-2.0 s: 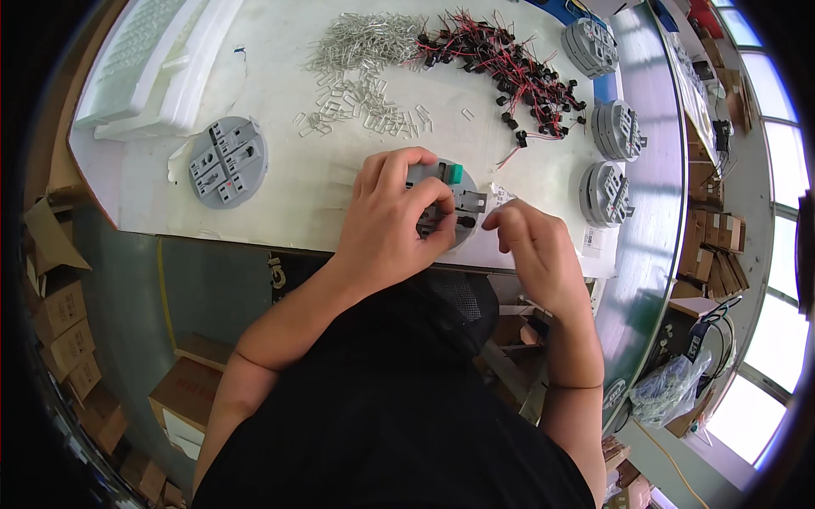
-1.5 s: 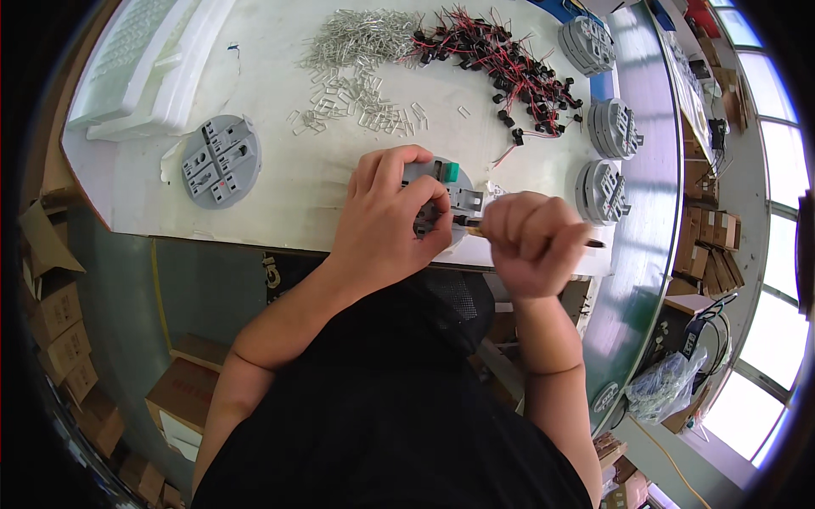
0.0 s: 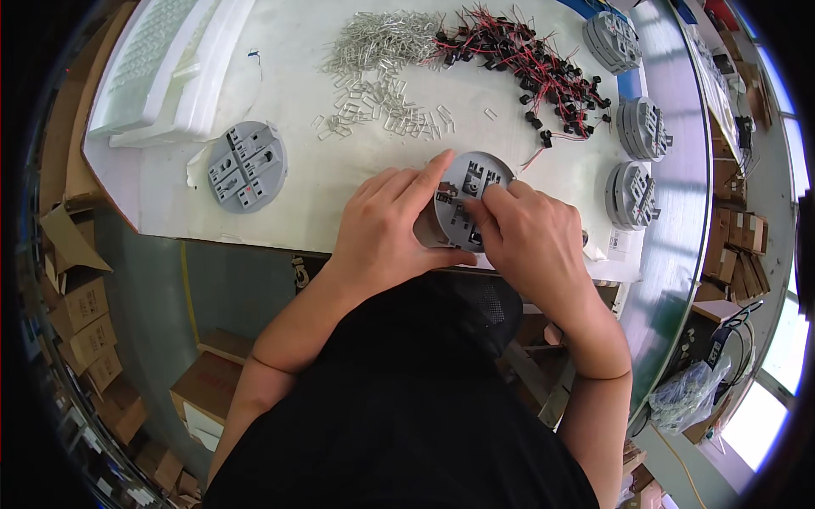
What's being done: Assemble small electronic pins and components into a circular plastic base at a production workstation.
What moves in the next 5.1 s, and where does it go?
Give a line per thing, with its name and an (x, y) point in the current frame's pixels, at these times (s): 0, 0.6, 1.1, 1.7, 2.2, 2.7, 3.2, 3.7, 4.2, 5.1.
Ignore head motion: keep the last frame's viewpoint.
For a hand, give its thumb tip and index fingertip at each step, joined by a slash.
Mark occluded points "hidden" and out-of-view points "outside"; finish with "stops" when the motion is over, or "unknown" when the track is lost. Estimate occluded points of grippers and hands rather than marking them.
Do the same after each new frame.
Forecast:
round gray plastic base: (474, 201) (466, 199) (470, 198) (461, 202) (459, 197) (463, 200) (501, 203) (694, 228) (694, 265) (694, 265)
round gray plastic base: (635, 195) (635, 195) (635, 195) (635, 195) (635, 195) (635, 195) (635, 195) (635, 195) (633, 195) (451, 208)
small green plastic piece: hidden hidden hidden hidden hidden hidden hidden hidden (412, 196) (434, 151)
metal hand tool with brown handle: (541, 225) (537, 227) (533, 229) (543, 229) (540, 227) (535, 233) (668, 242) (711, 246) hidden hidden
left hand: (465, 257)/(450, 149) (467, 257)/(452, 151) (468, 259)/(456, 154) (467, 258)/(455, 152) (468, 258)/(455, 150) (467, 260)/(454, 150) (429, 208)/(442, 168) (406, 198)/(415, 182) (412, 205)/(422, 183) (443, 250)/(441, 148)
right hand: (473, 205)/(498, 218) (473, 206)/(496, 220) (462, 213)/(478, 218) (471, 212)/(488, 219) (472, 208)/(488, 217) (478, 215)/(486, 219) (450, 255)/(462, 218) (707, 235)/(704, 241) (652, 200)/(652, 216) (502, 107)/(496, 103)

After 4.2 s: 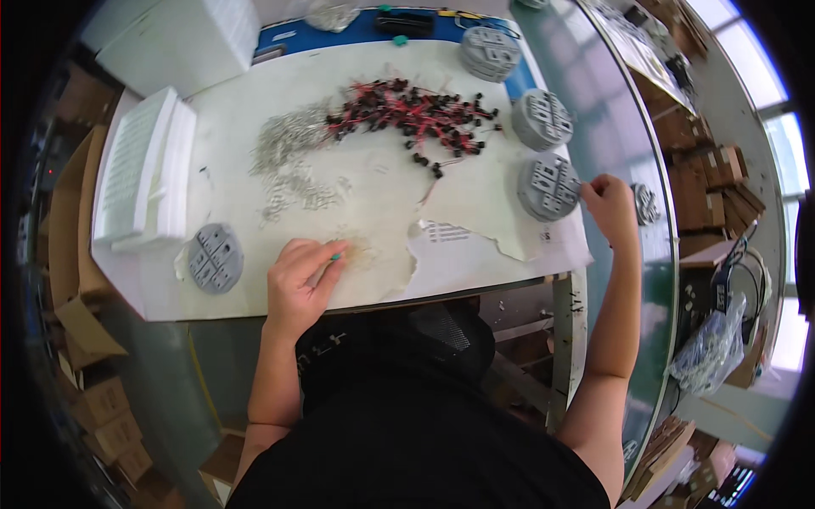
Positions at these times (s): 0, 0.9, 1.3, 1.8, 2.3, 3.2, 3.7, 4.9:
round gray plastic base: (551, 186) (361, 258) (354, 252) (346, 252) (353, 251) (365, 253) stops
small green plastic piece: (336, 257) (335, 218) (327, 214) hidden hidden (336, 217) (334, 216) (342, 226)
metal hand tool with brown handle: hidden hidden (417, 161) (424, 239) (425, 197) (413, 185) (407, 190) (386, 194)
U-shaped metal pin: hidden (401, 150) (400, 147) (365, 256) (390, 233) (387, 215) (379, 219) (367, 216)
left hand: (341, 264)/(341, 244) (375, 295)/(341, 213) (376, 277)/(343, 207) (356, 260)/(345, 251) (371, 281)/(350, 242) (381, 288)/(350, 215) (378, 287)/(348, 215) (358, 245)/(351, 215)
right hand: (580, 181)/(588, 196) (397, 159)/(391, 156) (402, 179)/(406, 170) (374, 265)/(382, 258) (392, 236)/(402, 233) (389, 215)/(401, 217) (379, 222)/(392, 223) (375, 222)/(388, 222)

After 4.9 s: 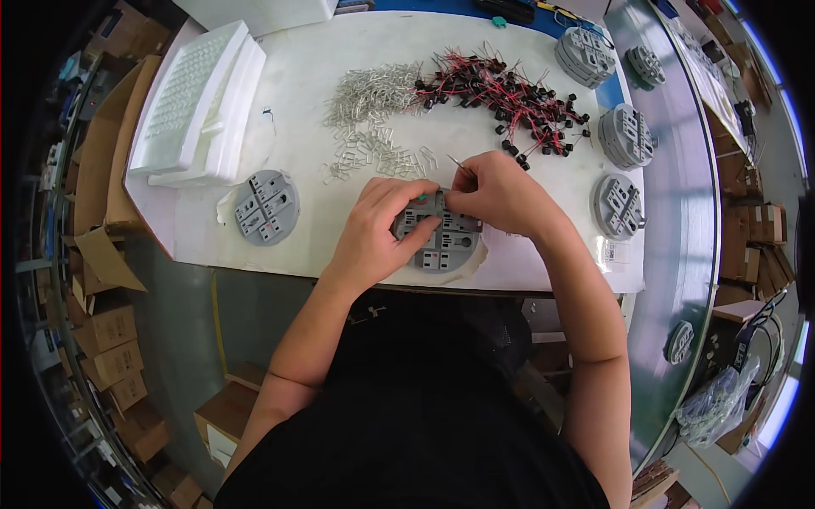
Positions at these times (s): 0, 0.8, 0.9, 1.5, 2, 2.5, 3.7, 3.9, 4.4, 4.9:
small green plastic piece: (422, 197) (427, 197) (427, 197) (419, 196) (434, 200) (449, 205) (449, 205) (449, 205) (449, 205) hidden
metal hand tool with brown handle: (469, 174) (481, 174) (473, 173) (537, 197) (600, 200) (553, 181) (501, 252) (496, 254) (515, 256) (571, 248)
black component with red wires: (517, 160) (517, 160) (517, 160) (517, 160) (517, 160) (525, 171) (464, 248) (466, 249) (470, 250) (476, 253)
left hand: (431, 220)/(433, 188) (435, 222)/(435, 189) (434, 222)/(435, 187) (428, 210)/(429, 185) (445, 209)/(449, 195) (460, 219)/(457, 173) (448, 245)/(441, 239) (451, 245)/(443, 236) (454, 247)/(445, 238) (464, 269)/(482, 194)
right hand: (452, 200)/(464, 203) (460, 202)/(471, 205) (455, 202)/(466, 202) (487, 172)/(489, 196) (561, 179)/(558, 185) (525, 177)/(533, 165) (481, 254)/(475, 240) (485, 255)/(476, 241) (561, 213)/(523, 265) (639, 201)/(576, 251)

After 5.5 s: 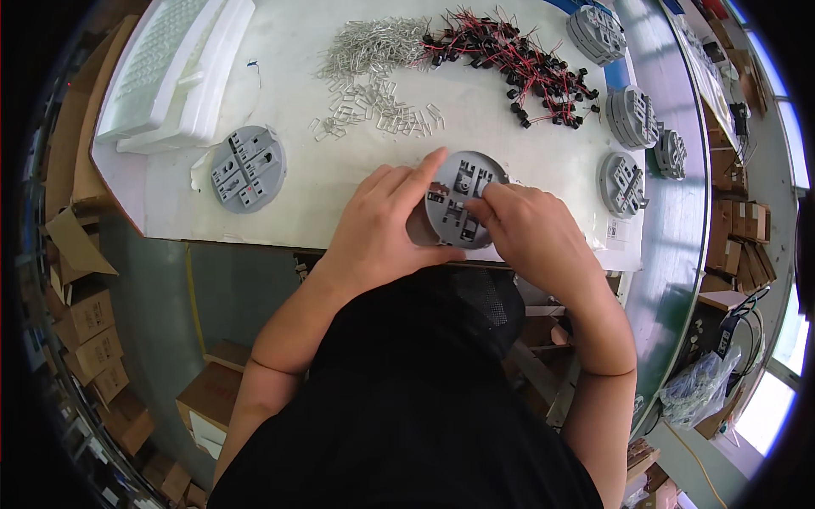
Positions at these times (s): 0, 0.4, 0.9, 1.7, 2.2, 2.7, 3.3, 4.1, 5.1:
round gray plastic base: (465, 200) (468, 198) (474, 195) (473, 201) (473, 201) (475, 201) (677, 201) (665, 243) hidden
metal hand tool with brown handle: (553, 223) (531, 224) (531, 236) (532, 214) (532, 226) (534, 235) (603, 273) (643, 298) hidden
left hand: (452, 248)/(444, 145) (464, 252)/(445, 148) (465, 255)/(441, 149) (462, 258)/(449, 149) (463, 259)/(447, 152) (458, 254)/(447, 152) (420, 206)/(427, 186) (680, 261)/(670, 256) (424, 226)/(424, 194)
right hand: (478, 210)/(499, 216) (469, 208)/(487, 213) (461, 210)/(487, 223) (469, 217)/(477, 212) (467, 217)/(471, 215) (476, 219)/(479, 215) (705, 221)/(710, 208) (669, 251)/(657, 250) (661, 185)/(659, 173)

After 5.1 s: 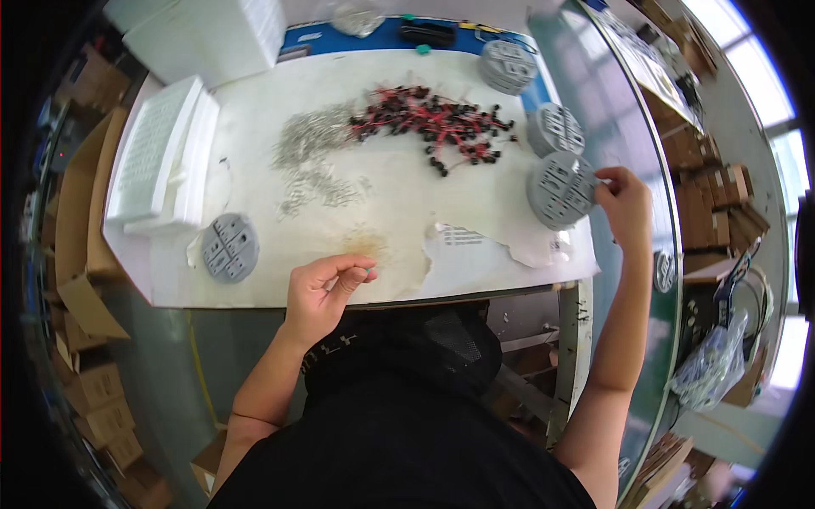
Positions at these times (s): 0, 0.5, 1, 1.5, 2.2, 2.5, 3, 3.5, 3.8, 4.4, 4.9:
round gray plastic base: (563, 190) (364, 247) (371, 250) (364, 245) (365, 247) stops
small green plastic piece: hidden hidden hidden (353, 229) (353, 229) (353, 230) (352, 229) (349, 226) (324, 225) (351, 228) (372, 230)
metal hand tool with brown handle: hidden hidden hidden (428, 151) (444, 153) (421, 196) (404, 197) (411, 201) (435, 213) (489, 214) (510, 176)
U-shaped metal pin: hidden hidden hidden hidden (418, 177) (391, 195) (370, 214) (377, 218) hidden hidden hidden
left hand: (369, 277)/(368, 250) (382, 287)/(352, 209) (393, 292)/(364, 216) (379, 286)/(351, 213) (383, 289)/(354, 215) (382, 290)/(351, 212) (377, 289)/(348, 211) (376, 293)/(350, 210) (357, 254)/(335, 203) (369, 231)/(372, 214) (372, 238)/(371, 221)
right hand: (599, 187)/(595, 177) (389, 190)/(397, 180) (394, 176)/(403, 172) (411, 177)/(414, 169) (421, 176)/(428, 167) (392, 201)/(403, 189) (377, 214)/(392, 201) (380, 219)/(395, 222) (383, 202)/(394, 217) (452, 172)/(439, 187) (469, 166)/(469, 165)

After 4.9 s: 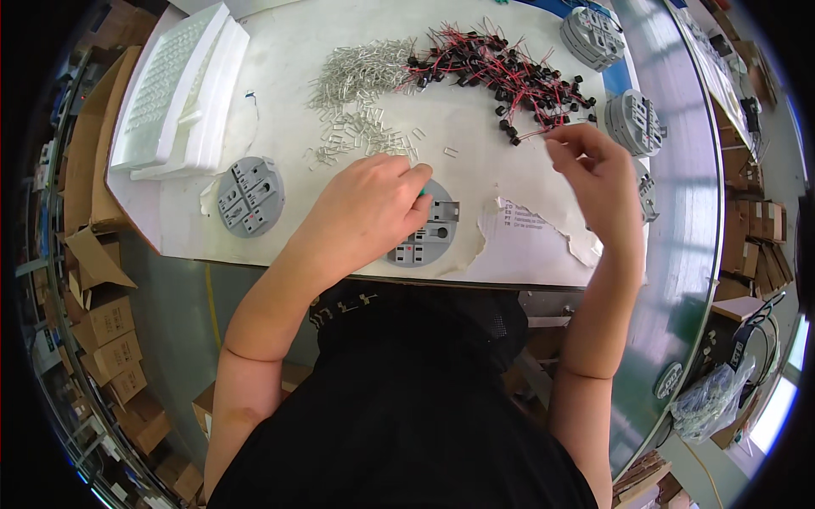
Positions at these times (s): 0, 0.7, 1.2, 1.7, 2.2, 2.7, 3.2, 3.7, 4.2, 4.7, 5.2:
round gray plastic base: (416, 221) (416, 221) (416, 221) (416, 217) (418, 218) (415, 218) (437, 212) (420, 213) (438, 224) (442, 217) (444, 217)
small green plastic piece: (422, 193) (424, 189) (425, 186) (425, 186) (425, 186) (425, 186) (432, 192) (437, 185) hidden hidden hidden
metal hand tool with brown handle: (588, 163) (528, 242) (516, 237) (478, 240) (512, 236) (480, 238) (519, 209) (515, 222) (507, 225) (502, 229) (500, 230)
black component with red wires: (516, 140) (484, 209) (462, 213) (444, 229) (432, 234) (432, 234) (466, 215) hidden hidden hidden hidden
left hand: (421, 202)/(421, 182) (456, 228)/(457, 181) (420, 225)/(417, 223) (427, 231)/(418, 218) (430, 230)/(423, 221) (428, 233)/(421, 201) (426, 235)/(438, 163) (399, 248)/(438, 219) (420, 264)/(417, 164) (416, 262)/(427, 162) (417, 262)/(427, 161)
right hand: (546, 140)/(544, 138) (490, 205)/(480, 196) (462, 225)/(462, 207) (460, 239)/(454, 230) (510, 202)/(486, 238) (559, 207)/(488, 239) (521, 181)/(518, 209) (498, 210)/(508, 224) (453, 229)/(479, 230) (440, 232)/(464, 233) (446, 234)/(467, 235)

